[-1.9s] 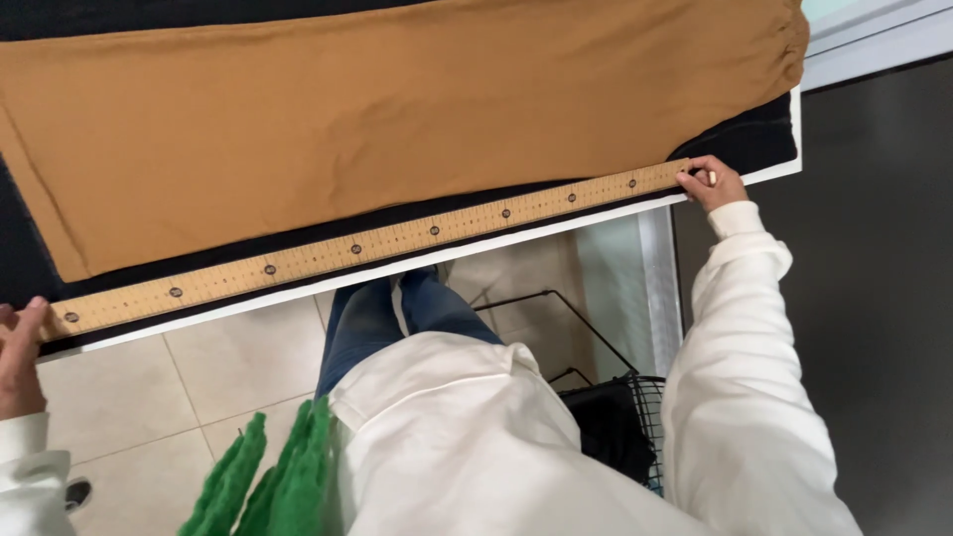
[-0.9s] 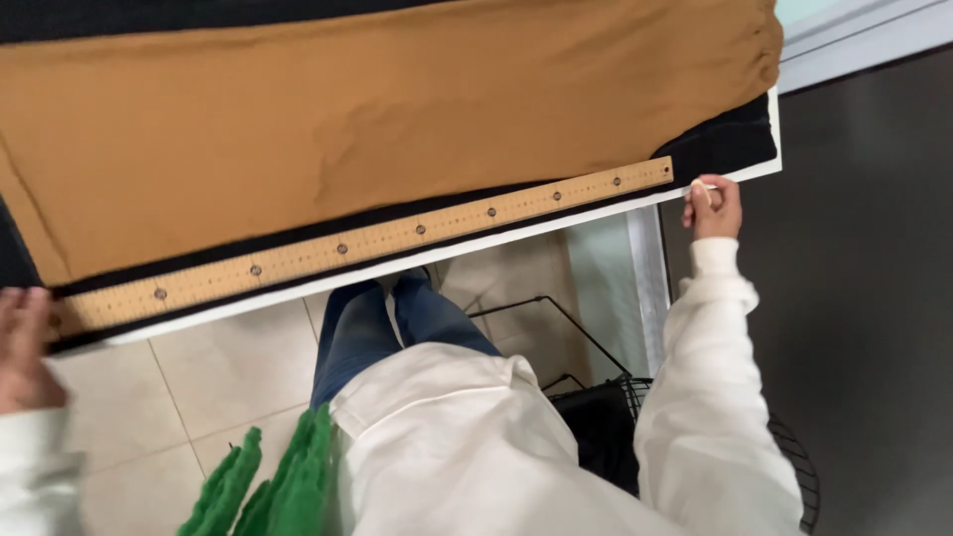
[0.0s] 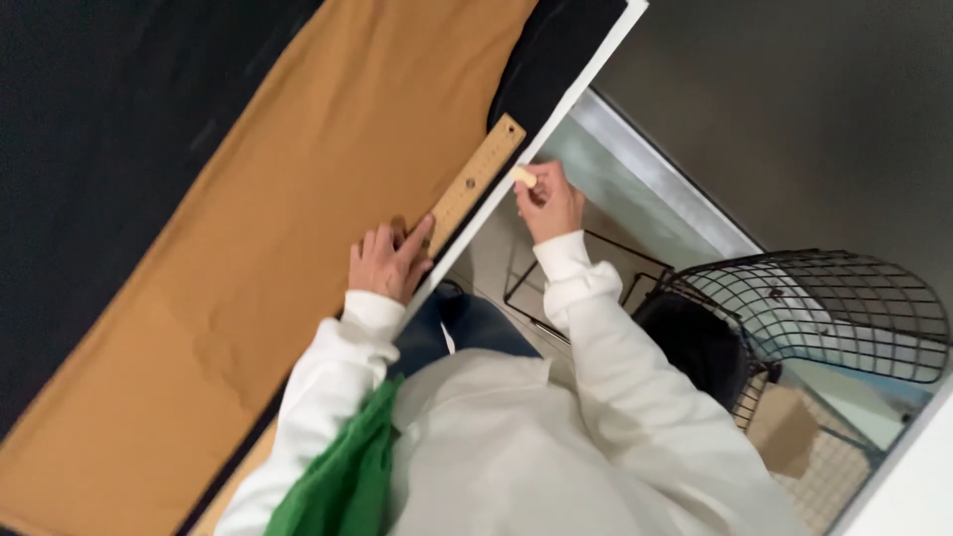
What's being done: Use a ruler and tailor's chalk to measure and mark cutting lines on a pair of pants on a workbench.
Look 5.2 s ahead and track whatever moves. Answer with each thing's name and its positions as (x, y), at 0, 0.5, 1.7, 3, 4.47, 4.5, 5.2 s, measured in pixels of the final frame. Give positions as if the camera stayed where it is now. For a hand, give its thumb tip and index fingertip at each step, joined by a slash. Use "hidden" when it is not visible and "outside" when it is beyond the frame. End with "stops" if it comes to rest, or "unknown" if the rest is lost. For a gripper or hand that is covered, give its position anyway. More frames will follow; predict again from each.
cream tailor's chalk: (524, 176) (504, 183) (468, 232) hidden (369, 356) (365, 360) (369, 350)
left hand: (426, 271)/(428, 225) (423, 266)/(438, 223) (423, 270)/(438, 227) (411, 264)/(438, 222) (325, 377)/(347, 343) stops
right hand: (517, 189)/(528, 181) (496, 189)/(506, 183) (464, 235)/(476, 227) (408, 308)/(417, 298) (366, 352)/(378, 345) (361, 357)/(374, 350) (356, 358)/(369, 354)

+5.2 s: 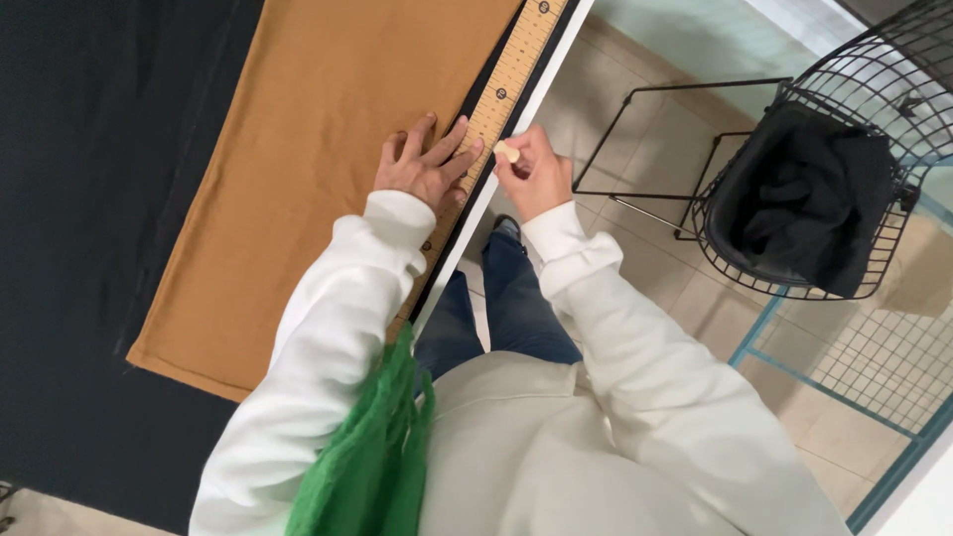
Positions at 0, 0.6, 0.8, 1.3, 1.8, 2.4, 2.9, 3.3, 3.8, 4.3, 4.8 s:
long wooden ruler: (496, 107) (496, 107) (496, 107) (496, 107) (496, 107) (496, 107) (496, 107) (496, 107) (496, 107) (496, 107) (425, 258)
cream tailor's chalk: (506, 152) (490, 210) (483, 197) (444, 271) (401, 374) (429, 300) (418, 318) (361, 454) (394, 367) (356, 446) (479, 342)
left hand: (457, 195)/(478, 146) (420, 248)/(440, 206) (393, 308)/(414, 265) (395, 311)/(417, 263) (397, 311)/(414, 266) (366, 364)/(382, 328) (366, 368)/(382, 330) (358, 378)/(375, 343) (313, 456)/(327, 428) (323, 451)/(335, 420) (327, 450)/(336, 424)
right hand: (493, 164)/(507, 157) (481, 224)/(488, 214) (478, 201)/(493, 195) (439, 274)/(450, 264) (404, 370)/(410, 355) (419, 307)/(432, 293) (409, 330)/(419, 326) (360, 453)/(367, 443) (388, 371)/(403, 370) (351, 454)/(362, 445) (473, 349)/(486, 342)

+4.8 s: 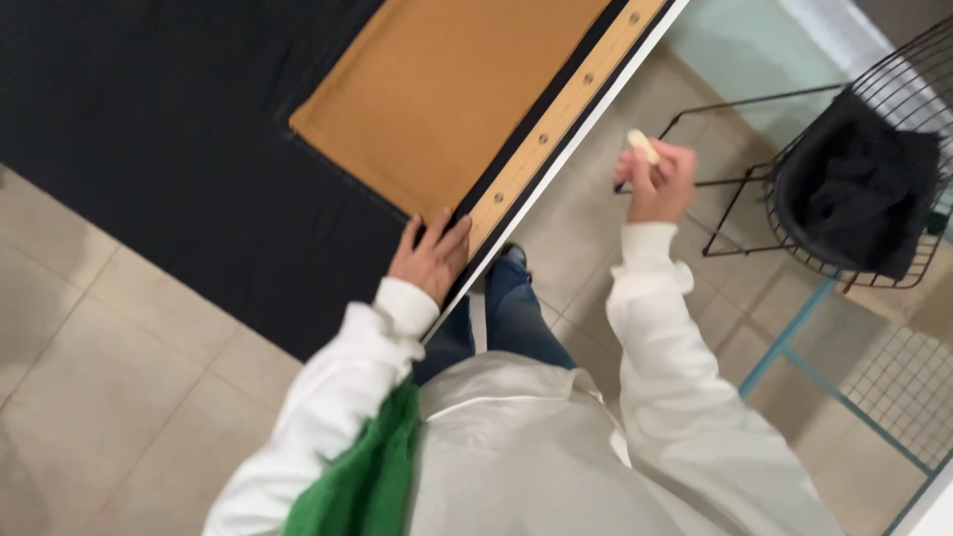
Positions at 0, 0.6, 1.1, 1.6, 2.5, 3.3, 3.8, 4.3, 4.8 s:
long wooden ruler: (566, 109) (567, 53) outside outside (454, 53) stops
cream tailor's chalk: (642, 146) (714, 259) (752, 209) (761, 65) outside outside outside outside outside
left hand: (451, 261)/(467, 233) (565, 147)/(575, 92) (601, 82)/(602, 11) (506, 41)/outside outside outside outside outside outside
right hand: (635, 151)/(647, 149) (715, 262)/(726, 250) (753, 213)/(756, 201) (762, 69)/(765, 60) outside outside outside outside outside

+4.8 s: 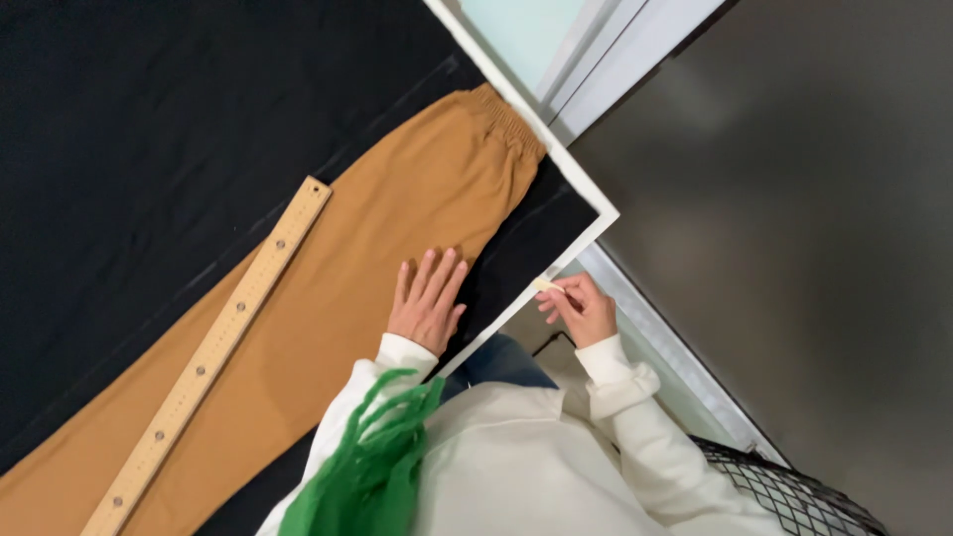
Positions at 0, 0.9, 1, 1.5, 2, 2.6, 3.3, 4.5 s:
cream tailor's chalk: (548, 284) (583, 173) (583, 173) (559, 116) (579, 153) (574, 180) (577, 178) (549, 164)
tan pants: (283, 335) (283, 335) (283, 335) (283, 335) (283, 335) (283, 335) (283, 335) (322, 315)
left hand: (460, 306)/(462, 263) (513, 205)/(523, 158) (512, 204)/(522, 155) (489, 169)/(490, 123) (491, 173)/(495, 129) (492, 169)/(495, 126) (520, 193)/(528, 161) (517, 202)/(525, 162)
right hand: (553, 289)/(554, 287) (584, 184)/(588, 176) (582, 177)/(587, 171) (562, 120)/(570, 113) (581, 156)/(587, 151) (577, 186)/(577, 176) (580, 184)/(578, 173) (548, 166)/(553, 160)

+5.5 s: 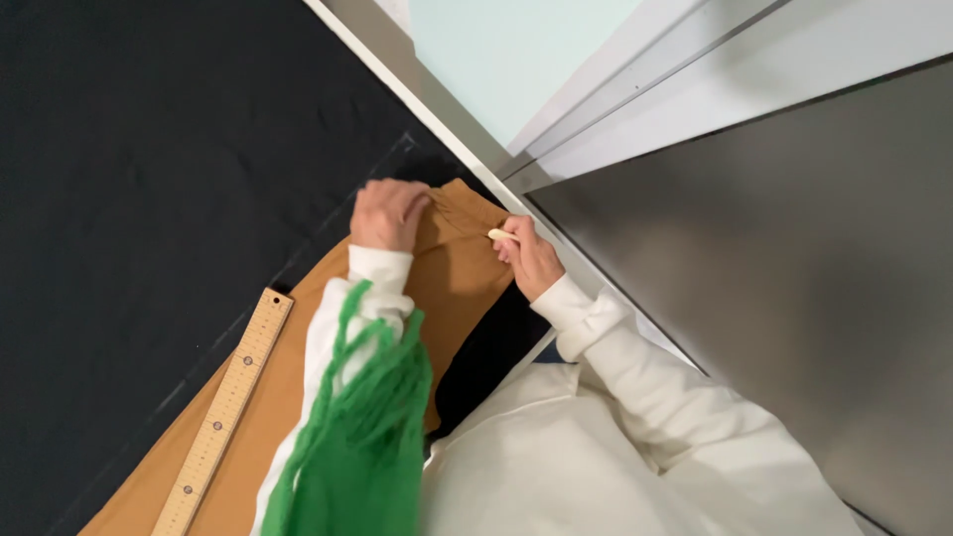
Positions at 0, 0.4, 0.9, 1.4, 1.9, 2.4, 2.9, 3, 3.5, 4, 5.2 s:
cream tailor's chalk: (502, 235) (510, 230) (511, 233) (509, 231) (455, 189) (409, 168) (406, 164) (398, 157) (367, 116) (562, 228) hidden
tan pants: (283, 387) (284, 383) (284, 381) (285, 384) (278, 403) (265, 423) (270, 427) (268, 426) (265, 427) (274, 405) (299, 390)
left hand: (424, 197)/(422, 190) (406, 173)/(404, 169) (411, 182)/(408, 174) (412, 187)/(402, 190) (415, 190)/(404, 196) (412, 189)/(403, 195) (411, 189)/(402, 194) (412, 190)/(402, 195) (412, 188)/(401, 194) (414, 187)/(403, 194) (479, 248)/(428, 203)
right hand: (505, 237)/(505, 233) (512, 232)/(512, 230) (514, 235)/(514, 232) (510, 234)/(512, 231) (455, 190)/(458, 190) (404, 166)/(413, 160) (400, 160)/(408, 155) (394, 156)/(404, 151) (370, 119)/(374, 110) (560, 233)/(562, 215) (468, 210)/(477, 197)

